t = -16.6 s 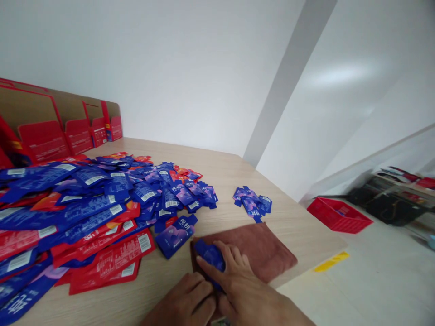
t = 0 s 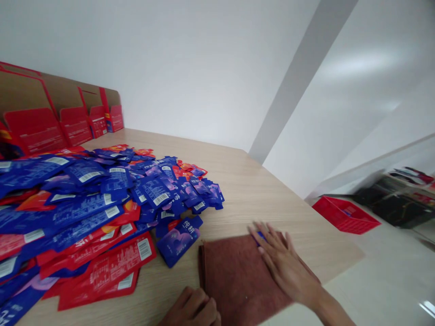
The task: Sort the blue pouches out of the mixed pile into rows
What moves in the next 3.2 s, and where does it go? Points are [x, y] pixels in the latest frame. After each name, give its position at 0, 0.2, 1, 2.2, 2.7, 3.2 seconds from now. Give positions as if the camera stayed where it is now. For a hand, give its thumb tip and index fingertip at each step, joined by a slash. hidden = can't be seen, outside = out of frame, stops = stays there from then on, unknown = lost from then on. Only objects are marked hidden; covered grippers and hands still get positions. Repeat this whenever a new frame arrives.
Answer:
brown cloth: [246, 276] [246, 276] [246, 276] [246, 276] [256, 279] [252, 319]
blue pouch: [262, 239] [280, 239] [215, 272] [190, 178] hidden hidden
right hand: [259, 249]/[249, 229] [274, 239]/[268, 223] [222, 289]/[207, 262] [184, 177]/[188, 177] [273, 247]/[281, 231] [268, 258]/[251, 235]

